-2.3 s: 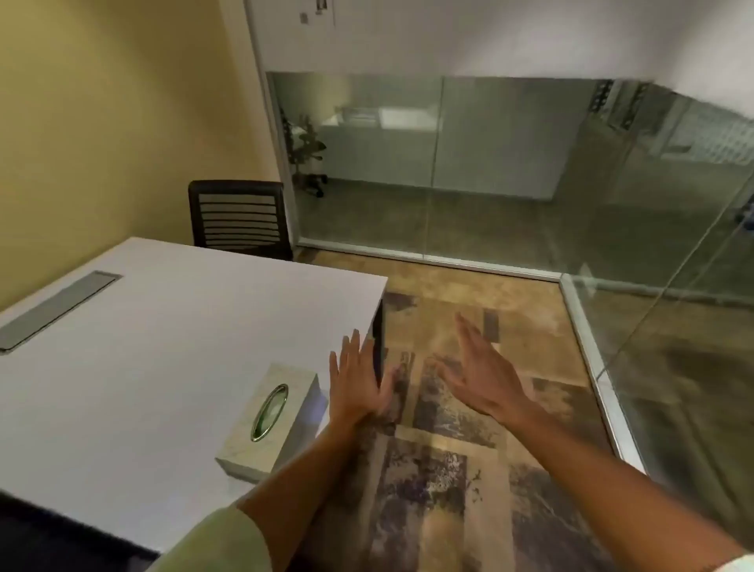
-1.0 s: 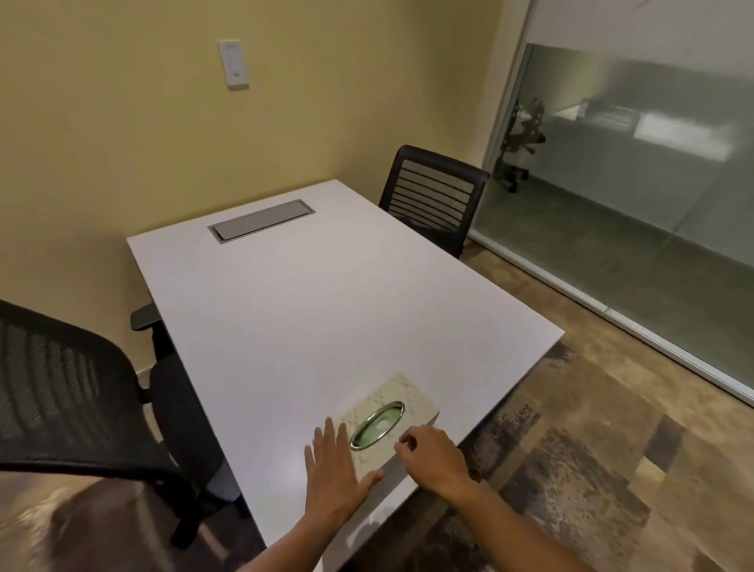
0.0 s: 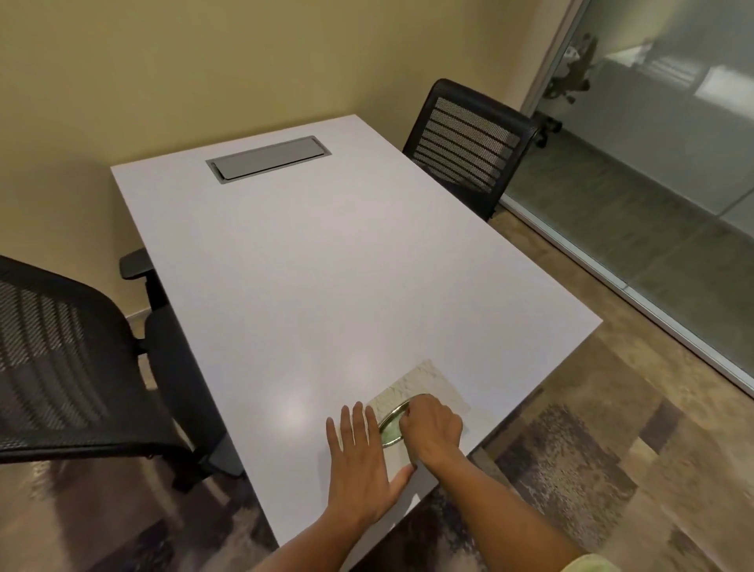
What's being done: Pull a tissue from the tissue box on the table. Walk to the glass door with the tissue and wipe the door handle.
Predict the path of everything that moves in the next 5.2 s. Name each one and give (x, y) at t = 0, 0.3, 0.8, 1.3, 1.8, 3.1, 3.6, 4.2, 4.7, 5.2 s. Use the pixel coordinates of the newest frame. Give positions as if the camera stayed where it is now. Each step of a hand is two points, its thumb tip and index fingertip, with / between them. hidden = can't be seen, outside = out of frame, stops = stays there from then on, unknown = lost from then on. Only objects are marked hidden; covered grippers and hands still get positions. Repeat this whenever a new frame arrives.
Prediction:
white paper tissue: hidden hidden hidden (413, 423) (433, 424) (535, 481) (590, 557) outside outside hidden
left hand: (414, 462)/(367, 425) (414, 463)/(370, 422) (414, 465)/(392, 426) (414, 465)/(391, 423) (415, 465)/(390, 427) (523, 475)/(530, 481) (601, 521)/(607, 539) outside outside unknown
right hand: (414, 412)/(411, 420) (408, 417)/(410, 423) (416, 421)/(424, 433) (426, 419)/(425, 432) (458, 397)/(442, 404) (545, 468)/(553, 457) (621, 547)/(611, 548) outside outside unknown

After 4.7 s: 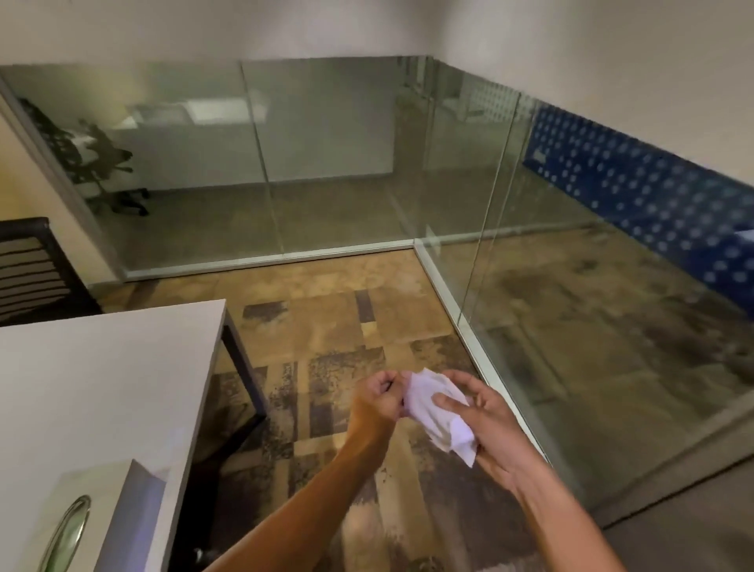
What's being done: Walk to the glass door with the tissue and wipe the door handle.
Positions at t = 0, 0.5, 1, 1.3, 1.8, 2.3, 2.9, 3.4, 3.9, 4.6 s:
white paper tissue: (438, 412) (562, 412) (634, 403) (680, 388) (738, 417) outside outside outside outside outside
left hand: (403, 378)/(414, 388) (539, 359)/(540, 376) (631, 378)/(619, 381) (651, 356)/(646, 359) (682, 388)/(702, 368) outside outside outside outside outside
right hand: (430, 403)/(436, 378) (582, 386)/(579, 414) (689, 372)/(648, 405) outside/(710, 390) outside outside outside outside outside outside

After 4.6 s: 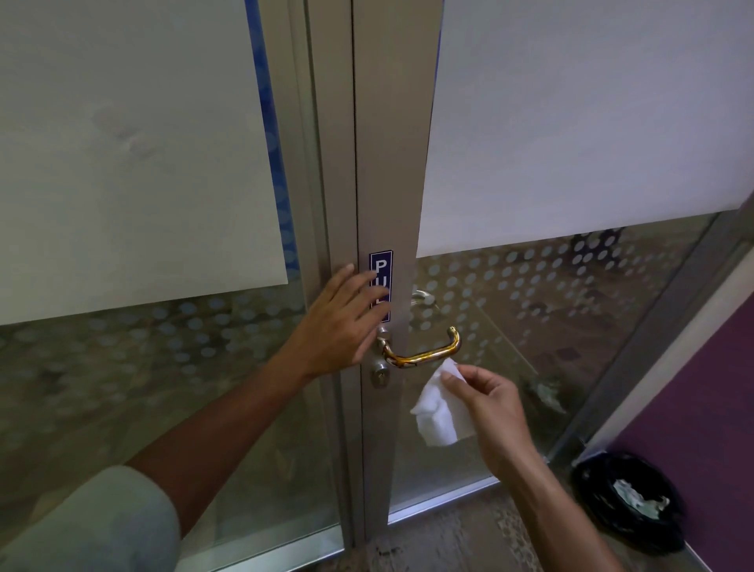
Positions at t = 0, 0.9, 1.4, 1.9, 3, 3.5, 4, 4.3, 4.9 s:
white paper tissue: (442, 408) (393, 380) (372, 367) (377, 366) (446, 366) (455, 352) (448, 347) (464, 363) (401, 384)
left hand: (374, 326)/(382, 298) (378, 315)/(391, 264) stops
right hand: (445, 373)/(439, 375) (376, 338)/(386, 350) (379, 350)/(393, 351) (400, 365)/(391, 334) (464, 349)/(438, 341) (475, 344)/(442, 331) (459, 342)/(445, 333) (475, 363)/(465, 365) (403, 378)/(402, 372)

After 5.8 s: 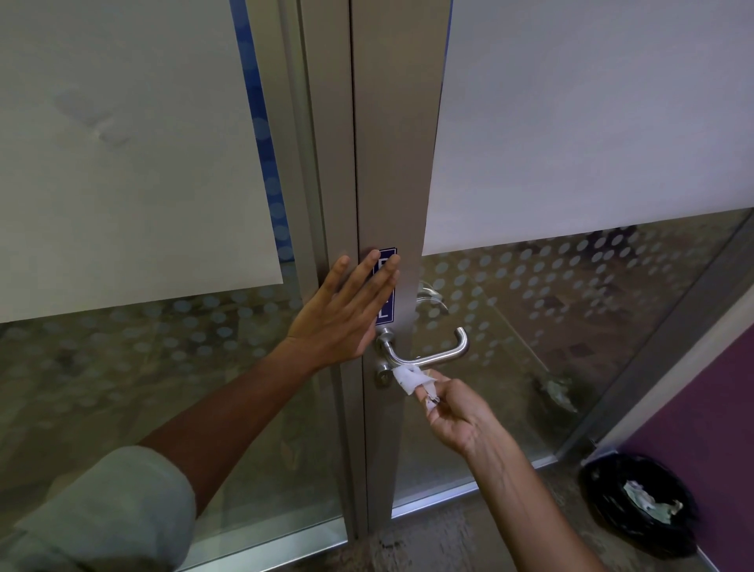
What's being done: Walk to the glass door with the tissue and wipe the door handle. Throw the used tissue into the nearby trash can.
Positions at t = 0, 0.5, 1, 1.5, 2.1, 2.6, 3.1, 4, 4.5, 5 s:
white paper tissue: (413, 380) (461, 362) (468, 353) (495, 339) (445, 397) (392, 363) (376, 367) (437, 417) (540, 434) (711, 507)
left hand: (377, 315)/(393, 264) (377, 315)/(392, 264) (379, 316)/(393, 265) (378, 314)/(393, 264) (377, 314)/(393, 264) (378, 316)/(392, 265) (377, 318)/(392, 265) (406, 337)/(413, 283) (512, 404)/(522, 359) (581, 460)/(576, 427)
right hand: (420, 398)/(405, 370) (456, 381)/(441, 350) (458, 341)/(448, 327) (488, 347)/(494, 321) (446, 400)/(440, 379) (383, 372)/(396, 354) (374, 366)/(382, 351) (442, 427)/(440, 403) (539, 436)/(542, 419) (708, 506)/(707, 491)

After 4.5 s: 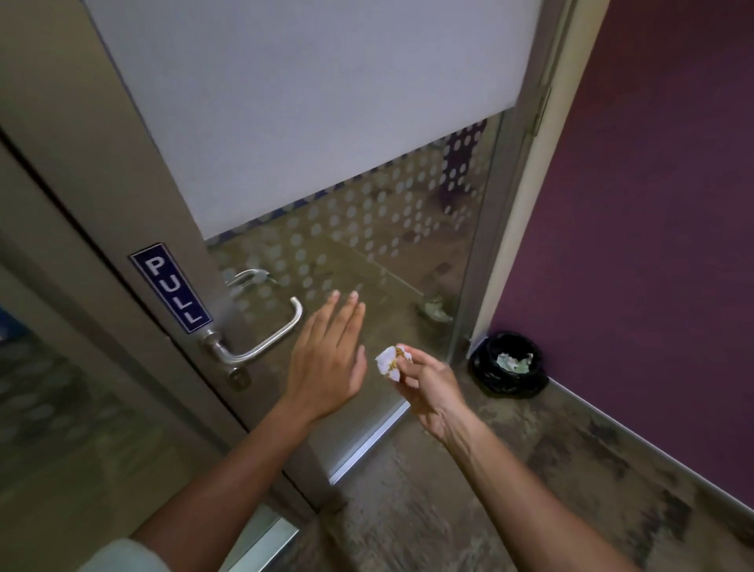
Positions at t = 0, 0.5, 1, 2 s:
white paper tissue: (394, 362) (525, 356) (563, 343) (545, 313)
left hand: (358, 349)/(355, 305) (438, 364)/(429, 339) (488, 347)/(479, 333) (495, 306)/(487, 303)
right hand: (393, 364)/(392, 348) (523, 356)/(520, 345) (562, 347)/(560, 336) (540, 312)/(544, 314)

